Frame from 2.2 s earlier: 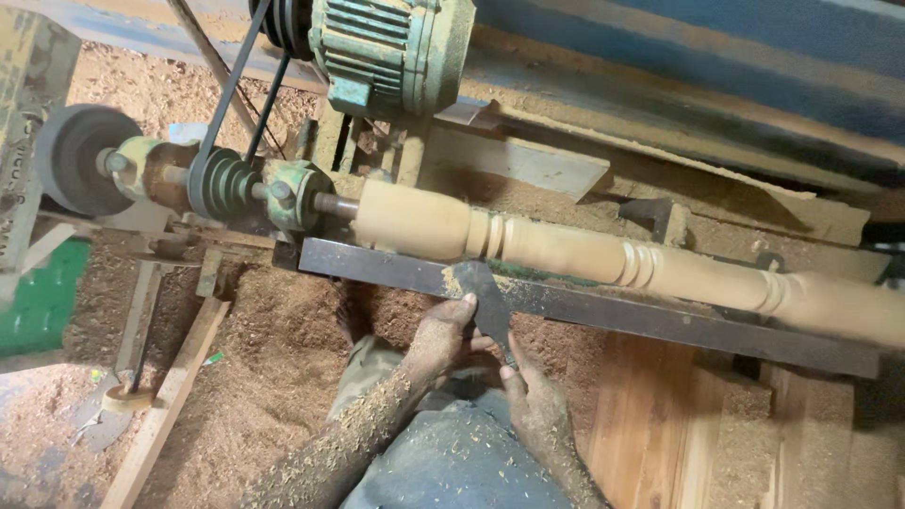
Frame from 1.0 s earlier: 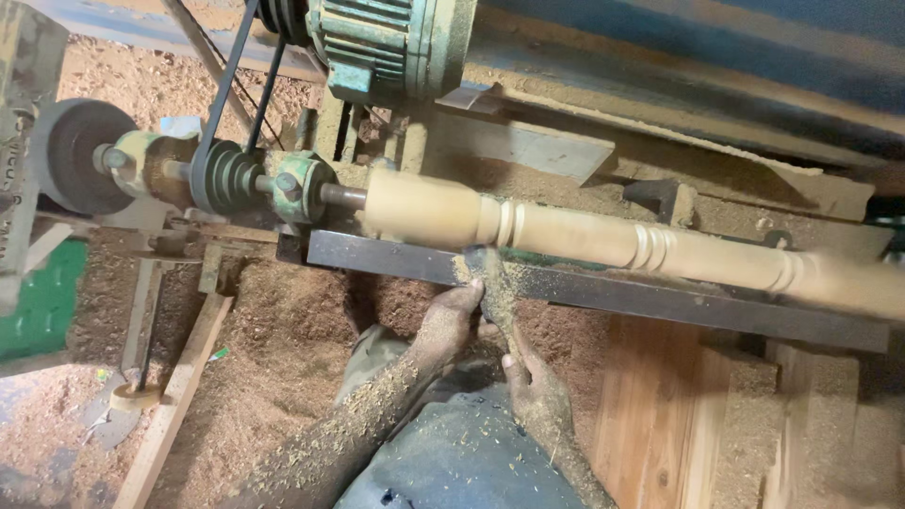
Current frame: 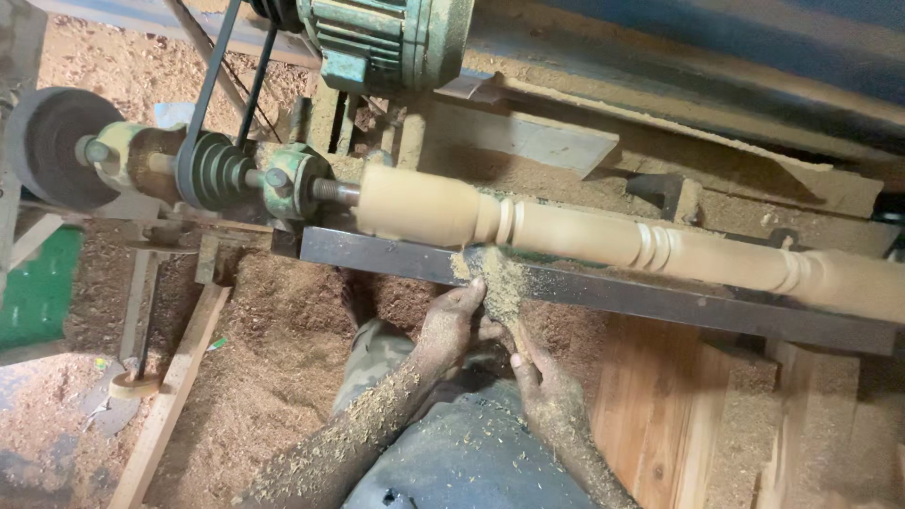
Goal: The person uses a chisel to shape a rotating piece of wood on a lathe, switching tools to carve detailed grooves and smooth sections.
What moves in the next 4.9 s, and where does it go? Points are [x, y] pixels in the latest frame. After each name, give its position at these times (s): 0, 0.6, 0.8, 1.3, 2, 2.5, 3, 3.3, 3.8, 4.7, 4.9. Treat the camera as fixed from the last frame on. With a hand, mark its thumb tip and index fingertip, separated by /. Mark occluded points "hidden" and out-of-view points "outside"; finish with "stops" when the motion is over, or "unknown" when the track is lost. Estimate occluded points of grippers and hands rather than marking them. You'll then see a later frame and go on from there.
left hand: [479, 283]/[493, 303] [484, 279]/[506, 293] [482, 285]/[498, 298] [481, 286]/[495, 297] [490, 286]/[502, 305] [497, 277]/[511, 300] [497, 288]/[504, 299] [491, 297]/[498, 300] [497, 290]/[510, 298] [503, 288]/[512, 303] [502, 297]/[509, 315]

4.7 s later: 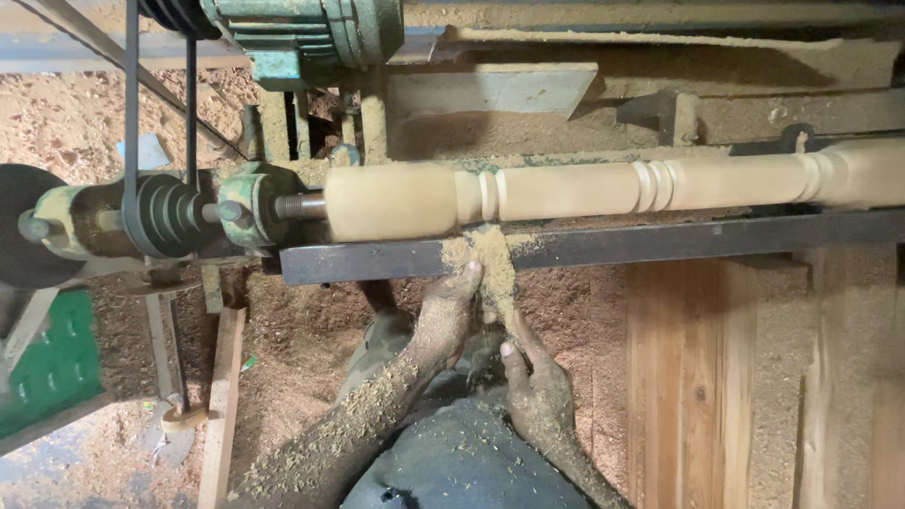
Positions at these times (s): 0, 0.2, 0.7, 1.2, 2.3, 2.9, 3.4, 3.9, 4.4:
wide flat steel chisel: [499, 284] [503, 285] [503, 279] [520, 292] [514, 288] [530, 283] [528, 284] [510, 286] [497, 286]
left hand: [478, 265]/[493, 278] [481, 274]/[494, 290] [476, 274]/[490, 282] [502, 276]/[521, 299] [506, 297]/[512, 307] [511, 290]/[520, 305] [494, 297]/[520, 306] [490, 319]/[491, 319] [479, 323]/[485, 327]
right hand: [506, 345]/[515, 310] [514, 346]/[525, 312] [533, 333]/[535, 298] [482, 359]/[508, 329] [497, 373]/[521, 332] [495, 365]/[531, 321] [478, 358]/[512, 324] [487, 368]/[510, 328] [489, 378]/[515, 326]

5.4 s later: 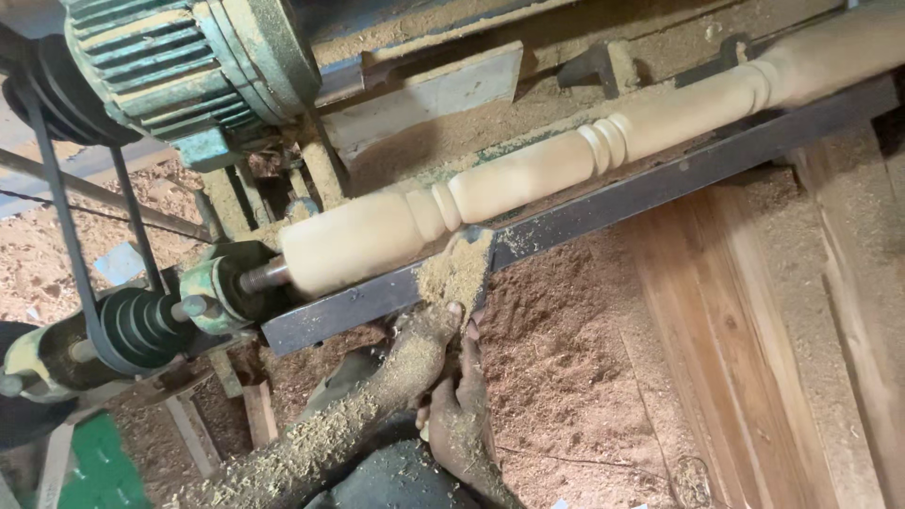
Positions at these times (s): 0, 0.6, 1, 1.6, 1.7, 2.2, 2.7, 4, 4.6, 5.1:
wide flat steel chisel: [467, 288] [459, 298] [456, 304] [445, 296] [450, 291] [455, 301] [451, 302] [415, 302] [433, 300] [442, 301]
left hand: [402, 370]/[460, 338] [453, 332]/[465, 340] [448, 336]/[463, 339] [429, 314]/[451, 332] [427, 326]/[442, 341] [455, 345]/[472, 339] [447, 327]/[467, 345] [397, 333]/[416, 324] [380, 393]/[413, 404] [433, 368]/[457, 361]
right hand: [447, 382]/[466, 338] [466, 386]/[482, 334] [453, 385]/[475, 346] [422, 381]/[441, 342] [428, 376]/[447, 340] [459, 383]/[474, 343] [453, 376]/[476, 348] [383, 376]/[402, 358] [421, 383]/[430, 351] [448, 373]/[455, 342]

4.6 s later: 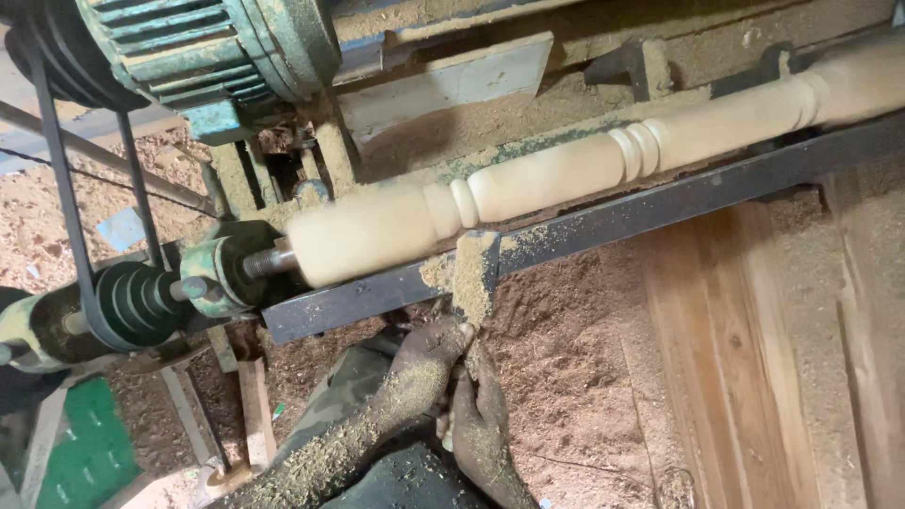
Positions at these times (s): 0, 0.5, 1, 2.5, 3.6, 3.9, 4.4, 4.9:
wide flat steel chisel: [474, 293] [483, 295] [512, 282] [500, 294] [628, 240] [621, 239] [620, 250] [618, 259]
left hand: [416, 386]/[451, 400] [471, 363]/[496, 358] [477, 288]/[492, 302] [474, 300]/[484, 320] [587, 235]/[614, 242] [582, 233]/[609, 249] [577, 237]/[595, 263] [586, 239]/[609, 266]
right hand: [460, 379]/[469, 345] [491, 371]/[496, 338] [561, 321]/[557, 296] [526, 358]/[535, 323] [681, 294]/[666, 259] [658, 293]/[653, 268] [657, 311]/[651, 276] [636, 317]/[638, 282]

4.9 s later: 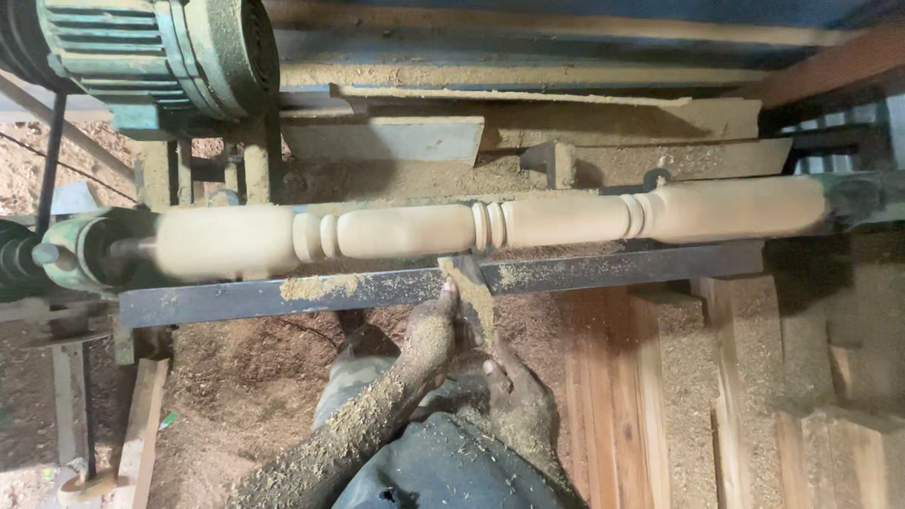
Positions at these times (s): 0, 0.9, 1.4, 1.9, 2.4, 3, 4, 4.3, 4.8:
wide flat steel chisel: [479, 307] [486, 298] [478, 307] [470, 306] [484, 309] [489, 300] [478, 309] [507, 309] [511, 299]
left hand: [451, 283]/[468, 311] [451, 291]/[477, 307] [450, 292]/[464, 322] [441, 290]/[448, 325] [455, 287]/[462, 329] [457, 289]/[472, 316] [450, 286]/[464, 318] [503, 316]/[523, 334] [477, 310]/[507, 309]
right hand: [486, 363]/[499, 333] [506, 356]/[510, 322] [494, 361]/[505, 335] [475, 369]/[491, 348] [497, 359]/[507, 330] [512, 353]/[515, 319] [486, 365]/[503, 339] [475, 382]/[502, 358] [480, 377]/[474, 370]

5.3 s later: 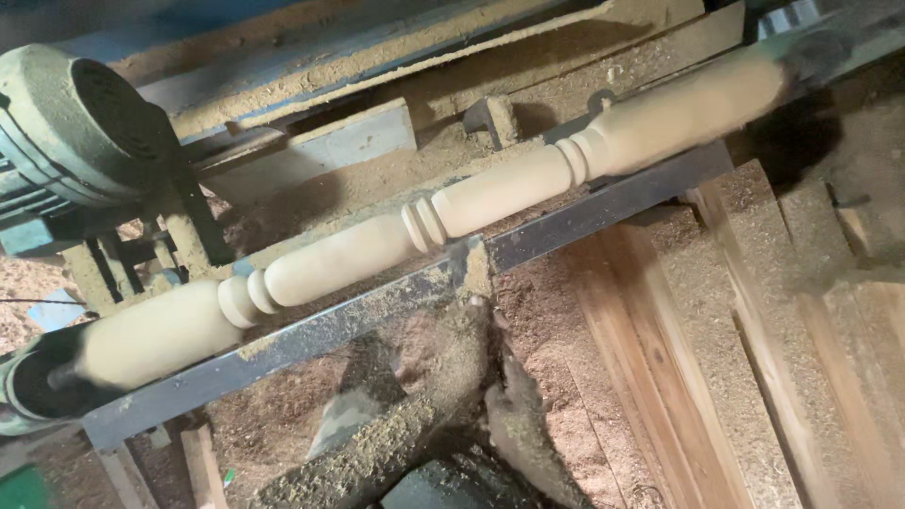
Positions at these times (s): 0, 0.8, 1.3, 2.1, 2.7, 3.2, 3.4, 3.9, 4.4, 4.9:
wide flat steel chisel: [477, 290] [465, 291] [454, 303] [457, 308] [463, 308] [456, 314] [461, 312] [455, 305] stops
left hand: [445, 315]/[468, 296] [423, 368]/[459, 329] [419, 357]/[454, 336] [445, 348]/[460, 332] [474, 345]/[479, 334] [460, 340]/[467, 330] [463, 339]/[472, 342] [449, 342]/[456, 355] [421, 350]/[413, 341] [429, 356]/[438, 340]
right hand: [495, 378]/[503, 351] [447, 390]/[464, 349] [438, 390]/[457, 358] [473, 403]/[483, 351] [498, 408]/[492, 349] [464, 408]/[478, 353] [470, 414]/[475, 358] [437, 386]/[457, 350] [440, 379]/[454, 346] [450, 395]/[454, 361]

